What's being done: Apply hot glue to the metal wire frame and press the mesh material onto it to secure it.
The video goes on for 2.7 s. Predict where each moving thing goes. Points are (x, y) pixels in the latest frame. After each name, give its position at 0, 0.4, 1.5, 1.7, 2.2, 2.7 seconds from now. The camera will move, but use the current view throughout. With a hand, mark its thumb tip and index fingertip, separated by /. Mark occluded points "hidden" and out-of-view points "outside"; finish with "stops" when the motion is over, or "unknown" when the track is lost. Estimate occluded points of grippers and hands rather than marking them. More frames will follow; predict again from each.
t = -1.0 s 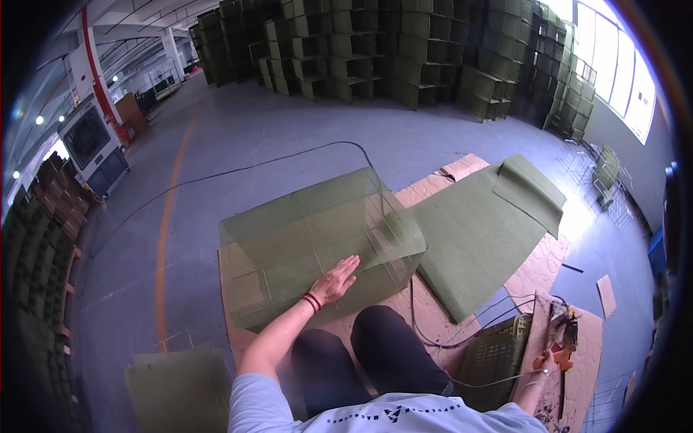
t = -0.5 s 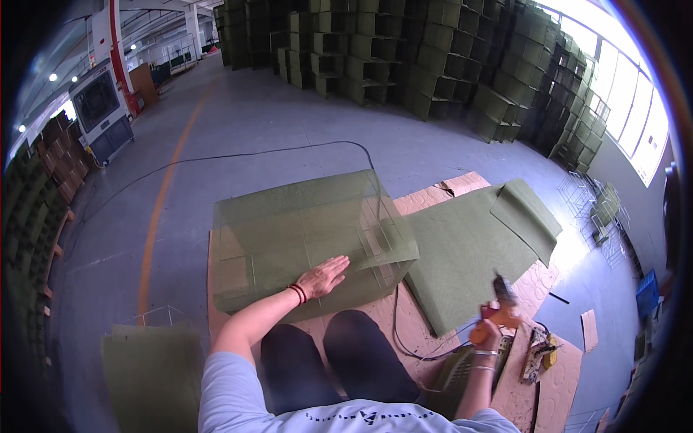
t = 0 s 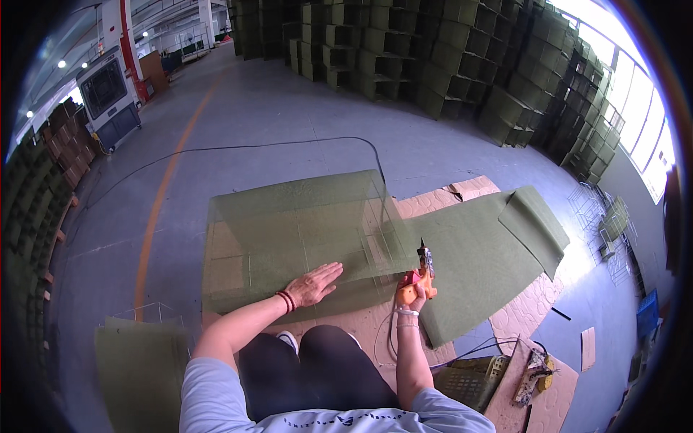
orange hot glue gun: (421, 279) (420, 271) (363, 315) (349, 314) (348, 310) (352, 308)
translucent green mesh sheet: (303, 238) (303, 238) (317, 244) (312, 244) stops
left hand: (334, 287)/(341, 268) (336, 283)/(341, 263) (313, 249)/(304, 263) (309, 246)/(302, 262) stops
right hand: (419, 286)/(423, 272) (414, 271)/(418, 260) (353, 336)/(350, 324) (340, 334)/(339, 325) (338, 329)/(337, 324) (342, 326)/(341, 321)

